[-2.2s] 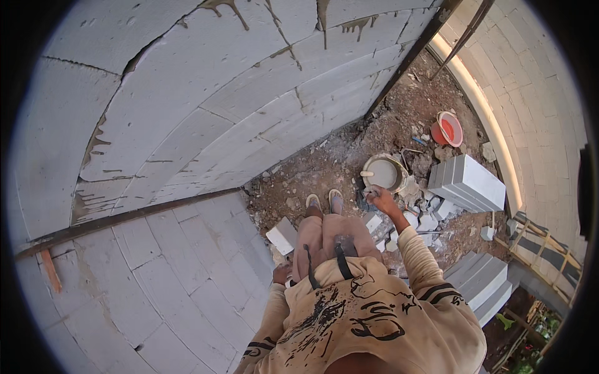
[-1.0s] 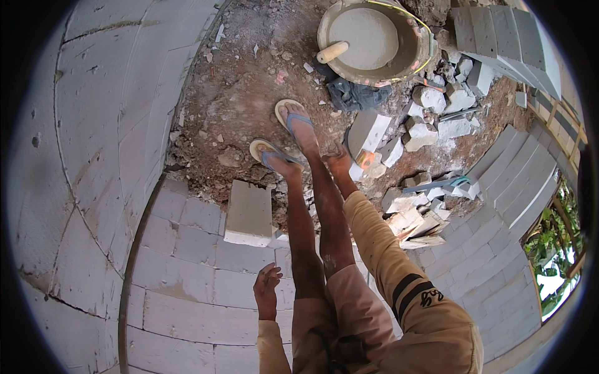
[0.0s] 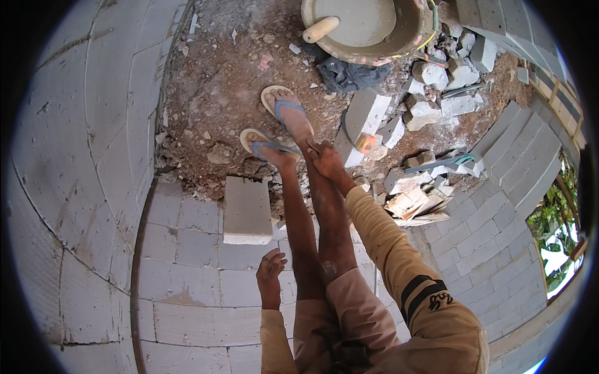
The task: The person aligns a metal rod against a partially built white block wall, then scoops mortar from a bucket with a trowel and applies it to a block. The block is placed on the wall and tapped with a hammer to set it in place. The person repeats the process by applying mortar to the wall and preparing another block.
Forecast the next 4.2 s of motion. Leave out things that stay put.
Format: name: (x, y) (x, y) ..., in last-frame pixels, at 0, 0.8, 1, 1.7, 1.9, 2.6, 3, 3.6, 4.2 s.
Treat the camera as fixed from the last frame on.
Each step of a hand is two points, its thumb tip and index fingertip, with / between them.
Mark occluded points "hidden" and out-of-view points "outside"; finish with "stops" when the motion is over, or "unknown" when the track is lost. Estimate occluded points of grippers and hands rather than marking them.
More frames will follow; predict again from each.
left hand: (276, 259)/(277, 250) (262, 152)/(262, 147) (252, 119)/(253, 120) (281, 119)/(296, 116) (283, 122)/(298, 118) (282, 125)/(297, 121) (282, 123)/(298, 119) (277, 122)/(296, 118) (275, 120)/(292, 116)
right hand: (310, 151)/(309, 141) (332, 148)/(330, 134) (335, 138)/(330, 131) (341, 123)/(329, 120) (333, 123)/(320, 121) (325, 128)/(311, 126) (321, 126)/(306, 122) (324, 123)/(310, 121) (334, 116)/(323, 114)

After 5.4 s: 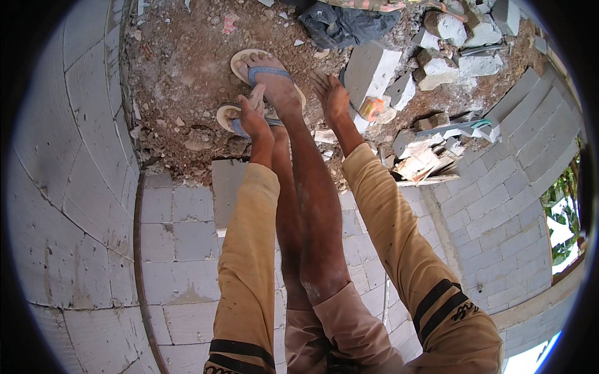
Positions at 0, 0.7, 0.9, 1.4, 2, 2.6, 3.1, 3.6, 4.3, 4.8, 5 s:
left hand: (236, 95)/(258, 84) (235, 87)/(258, 78) (239, 85)/(261, 74) (230, 64)/(247, 57) (229, 66)/(249, 58) (222, 80)/(246, 71) (234, 91)/(259, 86) (227, 82)/(251, 68) (246, 135)/(259, 128) (213, 167)/(226, 151) (207, 181)/(219, 162)
right hand: (334, 74)/(316, 69) (338, 76)/(321, 72) (335, 77)/(319, 72) (321, 80)/(315, 77) (295, 99)/(294, 90) (317, 79)/(315, 78) (326, 75)/(316, 75) (288, 70)/(279, 66) (289, 113)/(289, 104) (306, 95)/(299, 95) (325, 143)/(320, 136)

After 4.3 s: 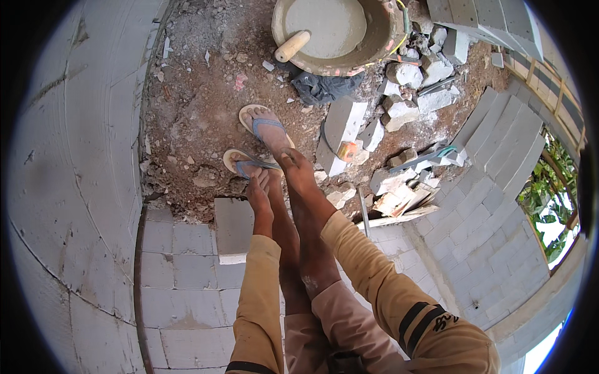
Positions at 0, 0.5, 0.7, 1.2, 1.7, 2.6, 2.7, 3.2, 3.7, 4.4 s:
mortar bucket with yellow handle: (337, 28) (337, 28) (337, 28) (337, 28) (337, 28) (337, 28) (337, 28) (337, 28) (338, 24) (350, 21)
trowel with wooden handle: (295, 45) (295, 45) (295, 45) (295, 45) (295, 45) (298, 40) (298, 36) (325, 45) (371, 66) (351, 91)
left hand: (250, 173)/(259, 168) (227, 193)/(235, 184) (224, 201)/(231, 190) (216, 246)/(221, 238) (249, 249)/(245, 265) (251, 238)/(246, 251) (251, 239)/(245, 254) (235, 221)/(215, 240) (394, 5)/outside (398, 6)/(378, 17)
right hand: (284, 155)/(284, 149) (298, 140)/(293, 140) (312, 174)/(308, 170) (328, 179)/(330, 184) (317, 155)/(316, 157) (299, 34)/(291, 46) (298, 29)/(290, 40) (329, 39)/(321, 46) (368, 99)/(376, 102) (342, 148)/(326, 130)

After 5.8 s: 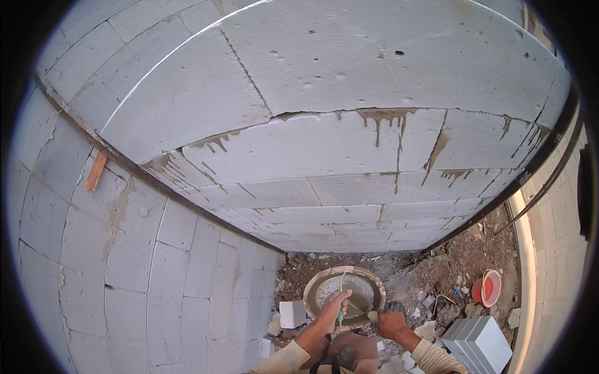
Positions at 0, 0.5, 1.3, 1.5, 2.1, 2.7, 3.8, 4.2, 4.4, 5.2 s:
mortar bucket with yellow handle: (344, 296) (256, 288) (217, 296) (228, 304) (231, 305) (224, 288) (234, 282) (241, 289) (245, 295) (277, 299)
trowel with wooden handle: (365, 311) (313, 281) (157, 175) (101, 104) (126, 73) (143, 129) (218, 217) (140, 45) (114, 75) (304, 274)
left hand: (347, 291)/(349, 296) (229, 266)/(244, 260) (176, 277)/(188, 277) (187, 286)/(199, 286) (194, 282)/(206, 284) (181, 270)/(197, 269) (189, 258)/(210, 260) (202, 263)/(216, 267) (205, 271)/(222, 275) (243, 276)/(259, 279)
right hand: (373, 326)/(382, 318) (325, 287)/(331, 286) (156, 141)/(182, 154) (99, 78)/(124, 72) (138, 64)/(144, 43) (153, 145)/(173, 107) (244, 212)/(267, 224) (146, 25)/(186, 8) (130, 65)/(138, 42) unknown

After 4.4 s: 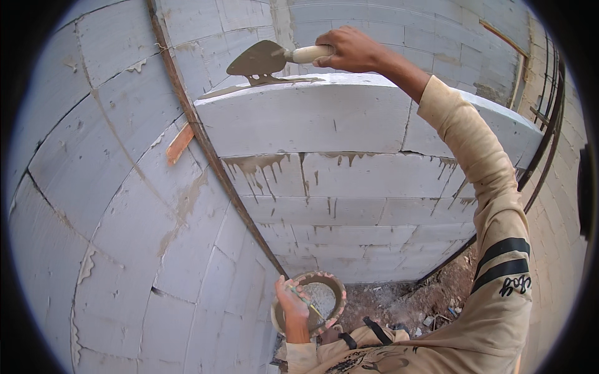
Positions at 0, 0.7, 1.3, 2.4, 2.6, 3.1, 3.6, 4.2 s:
mortar bucket with yellow handle: (310, 303) (339, 304) (365, 314) (355, 324) stops
trowel with wooden handle: (283, 57) (383, 270) (400, 327) (378, 328) (371, 325) (368, 323) (368, 327) (374, 330)
cut white concrete block: (304, 337) (304, 337) (304, 337) (304, 337) (304, 337) (304, 337) (303, 337) (308, 352)
left hand: (276, 278)/(294, 282) (319, 281)/(331, 284) (351, 307)/(354, 314) (340, 323)/(339, 323) (337, 324)/(336, 325) (310, 340)/(290, 334) (300, 342)/(285, 339) (293, 359)/(282, 356)

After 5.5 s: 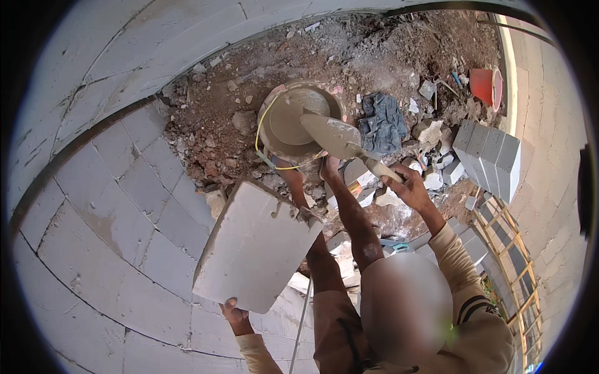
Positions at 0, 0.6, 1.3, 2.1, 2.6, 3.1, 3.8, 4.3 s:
trowel with wooden handle: (352, 150) (364, 184) (337, 125) (360, 147) (348, 151) (337, 156) (343, 121) (340, 126)
cut white concrete block: (256, 246) (268, 214) (260, 206) (284, 185) (285, 174) (287, 173) (280, 180) (277, 179)
left hand: (232, 301)/(226, 279) (239, 270)/(237, 250) (237, 262)/(233, 243) (264, 236)/(232, 217) (279, 227)/(228, 196) (276, 234)/(225, 192) (276, 241)/(221, 206) (277, 237)/(221, 207)
right hand: (384, 181)/(385, 177) (390, 232)/(399, 216) (342, 146)/(350, 134) (382, 187)/(388, 175) (398, 178)/(399, 155) (388, 175)/(388, 154) (362, 145)/(367, 132) (365, 144)/(369, 137)

